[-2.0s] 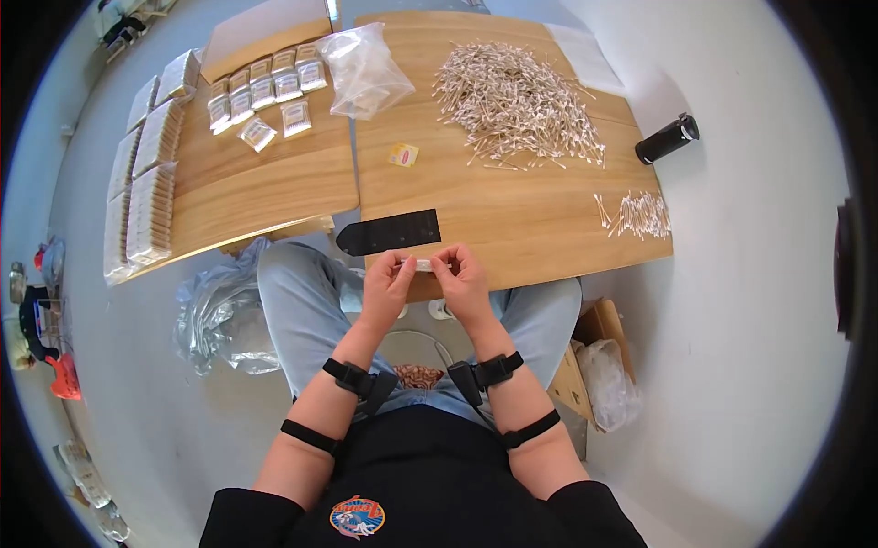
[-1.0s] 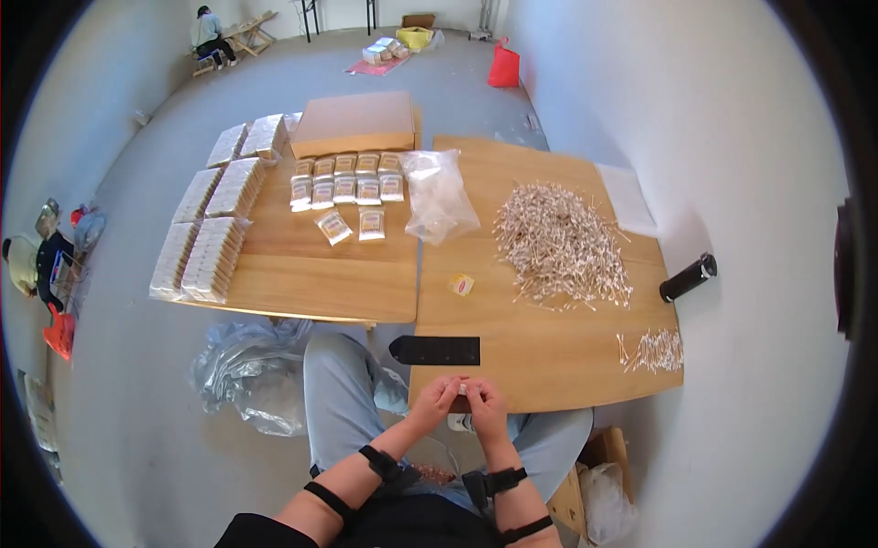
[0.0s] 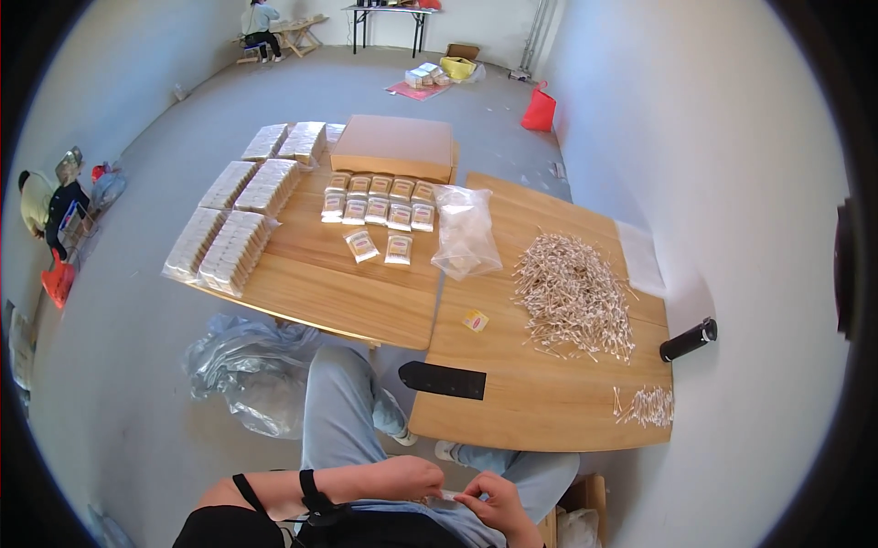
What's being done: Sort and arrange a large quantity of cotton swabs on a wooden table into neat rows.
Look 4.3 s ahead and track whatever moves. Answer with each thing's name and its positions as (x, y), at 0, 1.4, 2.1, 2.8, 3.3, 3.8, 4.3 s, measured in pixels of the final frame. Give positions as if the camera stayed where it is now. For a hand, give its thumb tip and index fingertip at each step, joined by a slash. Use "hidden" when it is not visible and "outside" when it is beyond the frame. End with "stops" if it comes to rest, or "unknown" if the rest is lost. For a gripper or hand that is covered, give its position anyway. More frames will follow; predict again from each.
small packet of cotton swabs: (447, 497) (303, 212) stops
small clear plastic bag: hidden (468, 285) (482, 409) (484, 423) (463, 429) (444, 489) (469, 511)
left hand: (437, 500)/(431, 491) (452, 315)/(459, 295) (470, 398)/(467, 391) (469, 395)/(460, 403) (445, 411)/(439, 407) (464, 462)/(464, 462) (471, 476)/(460, 482)
right hand: (458, 497)/(467, 495) (502, 409)/(504, 409) (503, 399)/(498, 404) (513, 412)/(509, 417) (488, 428)/(481, 425) (467, 469)/(466, 476) (476, 472)/(478, 481)

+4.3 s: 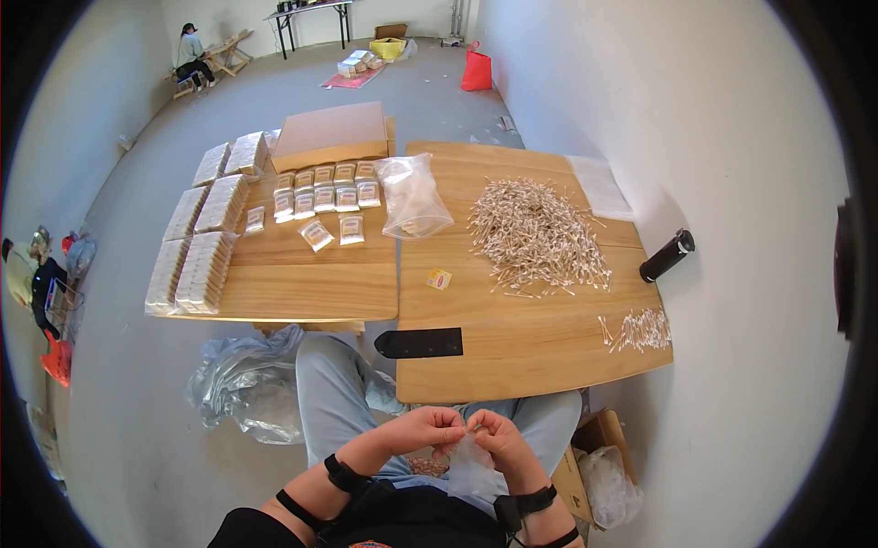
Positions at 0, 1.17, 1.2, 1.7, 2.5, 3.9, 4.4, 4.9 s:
small clear plastic bag: (471, 469) (412, 395) (406, 389) (362, 342) (397, 342) stops
small bunch of cotton swabs: hidden hidden hidden hidden hidden (500, 312) (491, 340) (491, 344)
left hand: (464, 432)/(455, 441) (425, 418)/(419, 392) (421, 412)/(414, 386) (363, 359)/(359, 335) (387, 352)/(394, 333) (464, 356)/(462, 331) (473, 360)/(469, 340) (466, 349)/(464, 344)
right hand: (471, 428)/(475, 437) (452, 411)/(430, 404) (454, 403)/(434, 395) (486, 364)/(480, 354) (484, 364)/(479, 353) (485, 335)/(492, 313) (516, 336)/(518, 318) (514, 334)/(517, 333)

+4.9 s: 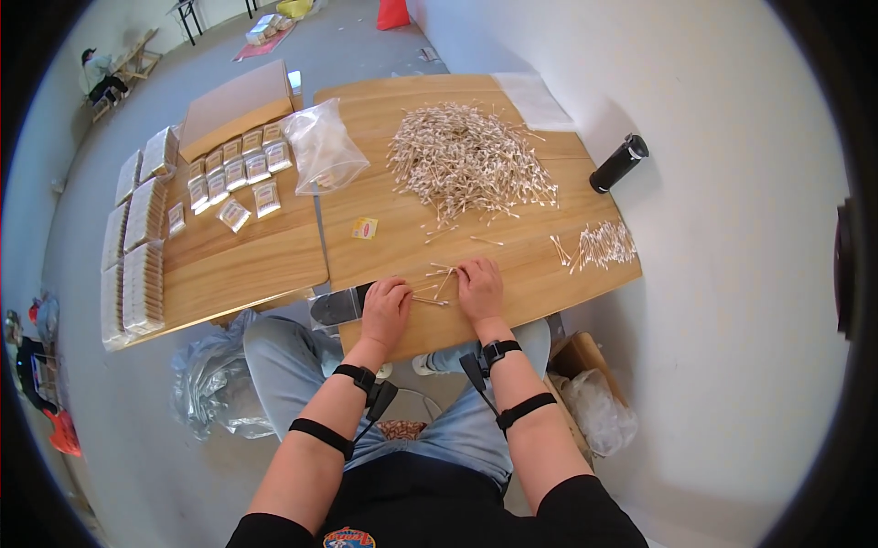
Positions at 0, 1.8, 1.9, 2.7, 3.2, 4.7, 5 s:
small bunch of cotton swabs: (438, 285) (444, 279) (445, 280) (453, 289) (455, 278) stops
left hand: (411, 297)/(408, 292) (414, 303)/(416, 296) (414, 304)/(416, 297) (420, 343)/(420, 310) (410, 344)/(411, 308) (388, 327)/(380, 290) (388, 325)/(377, 289)
right hand: (460, 270)/(463, 268) (463, 288)/(466, 287) (463, 289)/(467, 288) (451, 317)/(455, 316) (450, 313)/(454, 309) (430, 304)/(430, 298) (444, 309)/(446, 302)

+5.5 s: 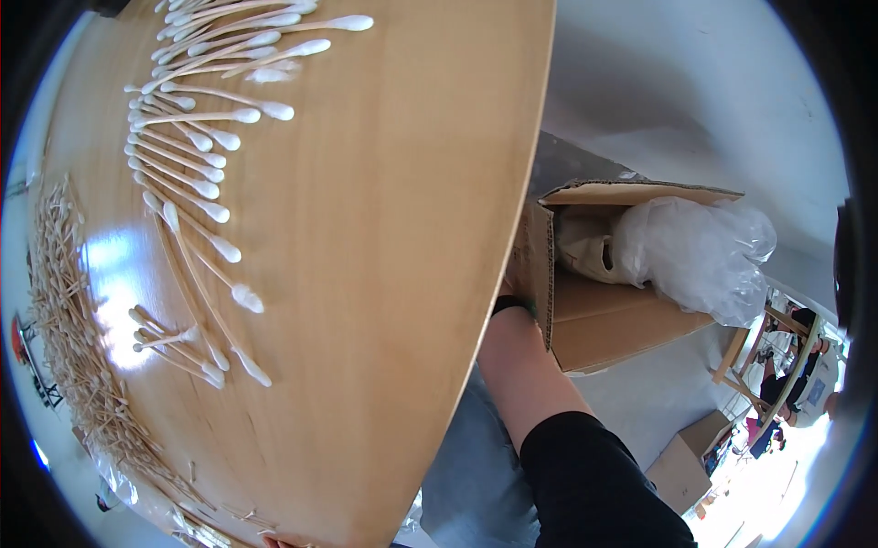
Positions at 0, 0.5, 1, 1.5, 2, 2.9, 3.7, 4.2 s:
pair of cotton swabs: hidden hidden (422, 252) hidden hidden outside (170, 341) (145, 212)
left hand: outside/(277, 538) (321, 547)/(278, 533) (311, 533)/(271, 517) outside/(279, 530) outside/(280, 532) (316, 512)/(277, 500) unknown
right hand: (426, 199)/(426, 196) (417, 231)/(420, 229) (439, 275)/(439, 274) (415, 237)/(425, 228) (468, 279)/(467, 270) (650, 506)/outside (222, 362)/(195, 344) (469, 413)/(478, 396)

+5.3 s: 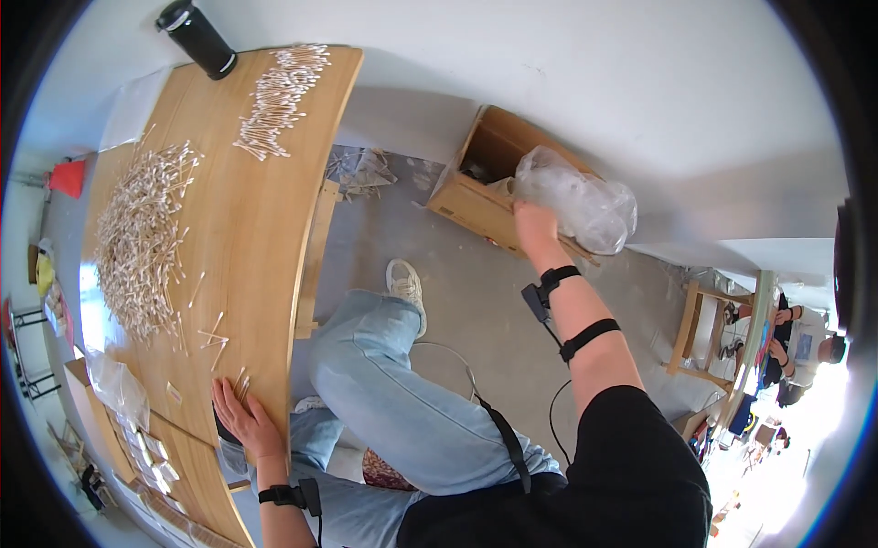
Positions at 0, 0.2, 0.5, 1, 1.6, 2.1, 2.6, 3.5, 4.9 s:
handful of cotton swabs: hidden hidden hidden hidden hidden hidden hidden (386, 198) (273, 221)
left hand: (246, 398)/(223, 380) (244, 403)/(221, 387) (241, 416)/(215, 400) unknown
right hand: (521, 219)/(518, 212) (505, 227)/(502, 210) (405, 232)/(401, 221) (345, 172)/(344, 164) (335, 165)/(336, 164) (321, 176)/(325, 173) (349, 165)/(350, 159) (379, 191)/(372, 184) (253, 239)/(256, 225)

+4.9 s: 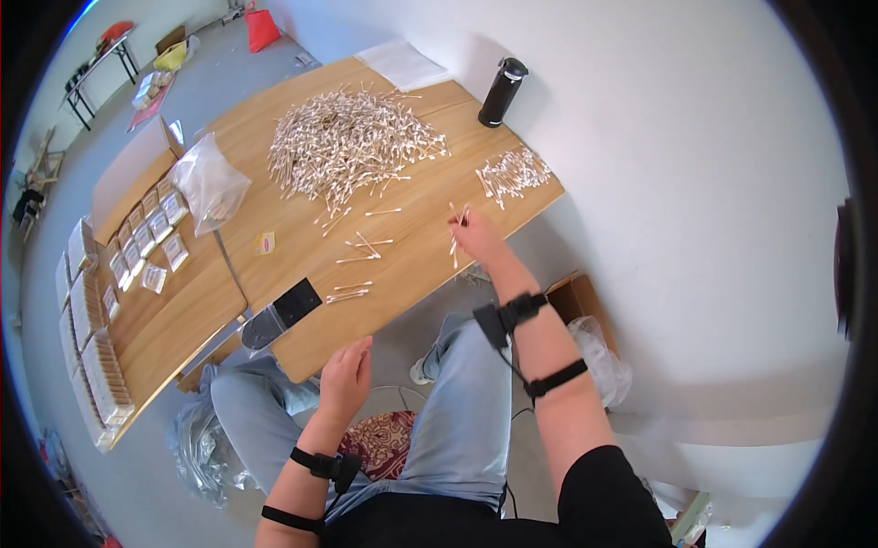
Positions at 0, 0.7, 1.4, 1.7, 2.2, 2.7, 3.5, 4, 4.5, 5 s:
handful of cotton swabs: (457, 230) (461, 211) (455, 217) (451, 224) (451, 214) stops
left hand: (365, 359)/(365, 341) (342, 304)/(337, 281) (460, 202)/(449, 196) (458, 199)/(448, 199) (462, 181)/(455, 189) (437, 193)/(431, 202) (434, 287)/(432, 278) (434, 185)/(427, 178) (452, 212)/(445, 206) (447, 204)/(440, 204)
right hand: (444, 227)/(445, 223) (472, 222)/(478, 218) (482, 210)/(481, 209) (481, 207)/(479, 207) (458, 204)/(462, 199) (463, 203)/(465, 202) (484, 202)/(481, 199) (484, 203)/(482, 201) (485, 207)/(486, 204) (469, 225)/(473, 223)

